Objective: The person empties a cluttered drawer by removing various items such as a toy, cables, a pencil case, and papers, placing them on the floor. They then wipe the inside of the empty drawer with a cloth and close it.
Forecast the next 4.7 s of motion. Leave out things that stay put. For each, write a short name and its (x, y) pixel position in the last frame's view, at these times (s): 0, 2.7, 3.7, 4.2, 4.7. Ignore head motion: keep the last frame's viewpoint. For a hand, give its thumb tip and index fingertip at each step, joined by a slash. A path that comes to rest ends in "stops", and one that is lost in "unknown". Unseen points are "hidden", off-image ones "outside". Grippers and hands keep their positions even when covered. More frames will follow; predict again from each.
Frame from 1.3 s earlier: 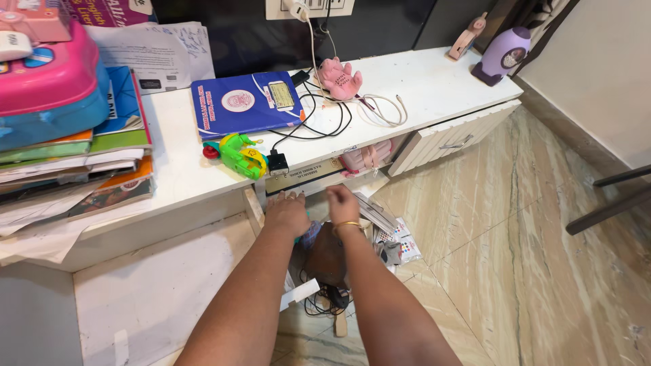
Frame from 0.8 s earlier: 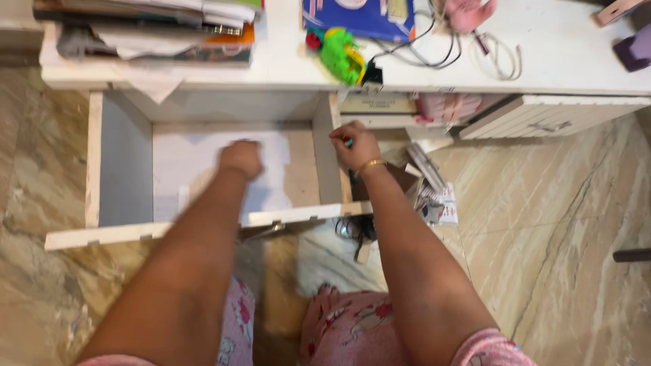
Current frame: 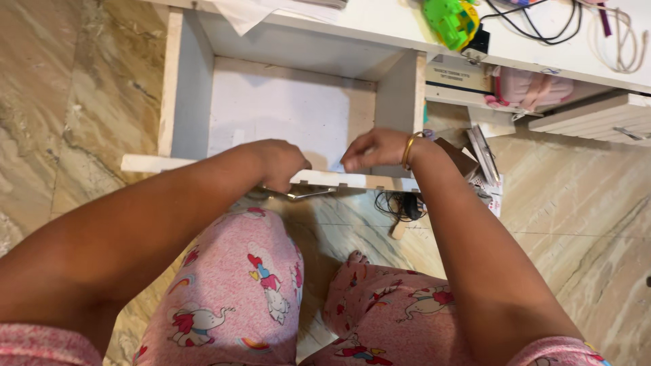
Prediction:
white wooden drawer: (290, 117) (351, 122) hidden hidden hidden
left hand: (286, 191)/(300, 181) (299, 147)/(295, 133) outside outside outside
right hand: (348, 168)/(345, 161) (563, 288)/(564, 279) outside outside outside

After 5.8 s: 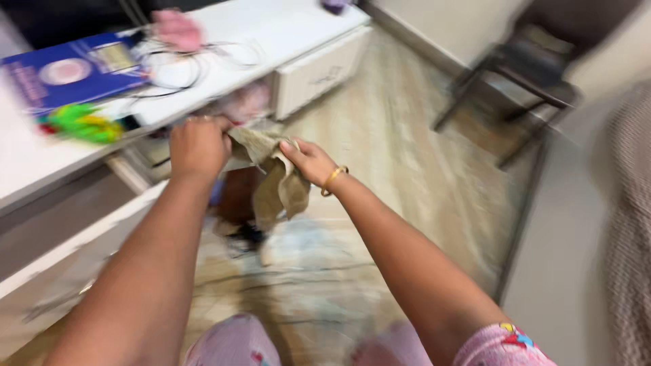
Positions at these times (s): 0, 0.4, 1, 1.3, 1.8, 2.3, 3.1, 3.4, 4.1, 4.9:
white wooden drawer: (71, 229) outside outside outside outside stops
olive green cloth: (273, 173) (88, 227) (37, 302) (82, 323) (86, 339) (99, 315) (23, 340) outside (83, 274) (144, 260)
left hand: (224, 137)/(229, 130) (52, 256)/(21, 253) (43, 319)/(19, 352) (69, 354)/outside outside outside outside outside outside outside
right hand: (279, 144)/(272, 148) (75, 242)/(97, 227) (58, 286)/(104, 269) (90, 316)/(116, 297) (84, 321)/(118, 299) (87, 286)/(119, 272) (56, 334)/(38, 324) outside (113, 267)/(98, 252) (165, 270)/(172, 247)

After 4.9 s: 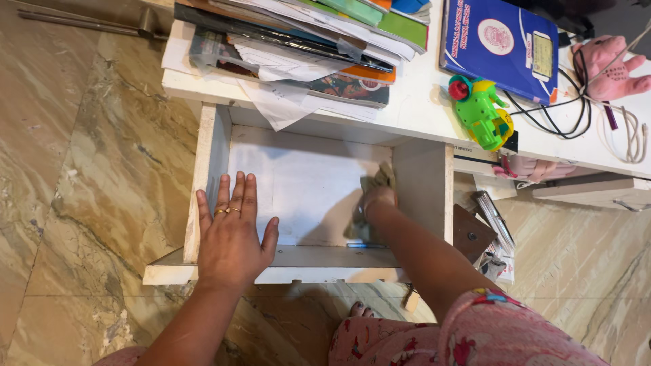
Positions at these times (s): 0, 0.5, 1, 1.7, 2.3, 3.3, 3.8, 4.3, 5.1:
olive green cloth: (374, 195) (355, 233) (258, 216) (271, 172) (271, 173) (271, 173) (271, 173) (271, 173) (249, 162)
light blue pen: (360, 245) hidden hidden hidden hidden (300, 192) (480, 191) (448, 224) hidden
left hand: (272, 219)/(246, 174) (271, 220)/(241, 174) (261, 214)/(235, 172) (248, 218)/(224, 175) (259, 221)/(246, 180) (278, 201)/(276, 195) (268, 201)/(272, 185) (259, 199)/(267, 171) (257, 207)/(252, 175)
right hand: (360, 205)/(375, 194) (349, 240)/(361, 239) (256, 215)/(256, 219) (249, 196)/(236, 182) (254, 245)/(257, 244) (317, 192)/(317, 182) (488, 210)/(490, 204) (472, 219)/(481, 224) (267, 197)/(257, 180)

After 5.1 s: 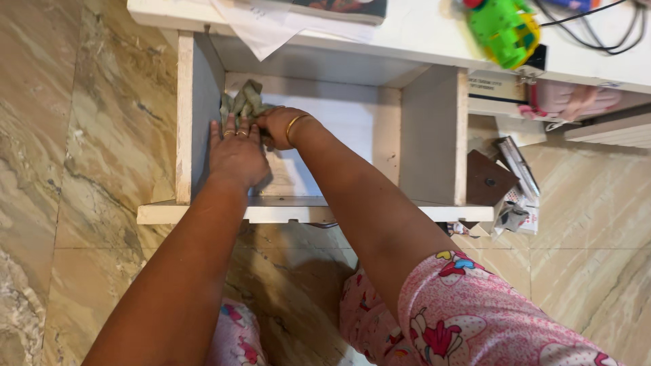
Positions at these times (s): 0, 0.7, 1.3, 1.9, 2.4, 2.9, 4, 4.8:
olive green cloth: (247, 107) (287, 142) (314, 141) (287, 186) (393, 180) (307, 194) (332, 116) (346, 131)
left hand: (257, 153)/(251, 120) (272, 158)/(259, 126) (278, 211)/(262, 166) (255, 252)/(241, 205) (251, 256)/(239, 209) (240, 261)/(233, 213) (316, 174)/(298, 116) (311, 145)/(313, 135)
right hand: (269, 146)/(258, 128) (308, 143)/(304, 144) (331, 150)/(324, 153) (291, 217)/(297, 207) (392, 200)/(402, 197) (325, 227)/(328, 213) (325, 131)/(319, 119) (388, 145)/(360, 135)

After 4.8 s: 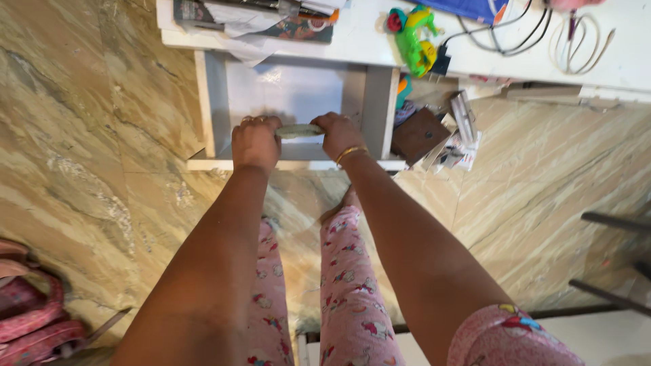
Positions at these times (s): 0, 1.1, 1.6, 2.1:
olive green cloth: (298, 130) (273, 141) stops
left hand: (277, 139)/(278, 132) (268, 155)/(269, 144) (267, 159)/(269, 144) (270, 154)/(265, 136)
right hand: (329, 134)/(313, 126) (303, 155)/(299, 140) (304, 161)/(300, 149) (300, 153)/(295, 140)

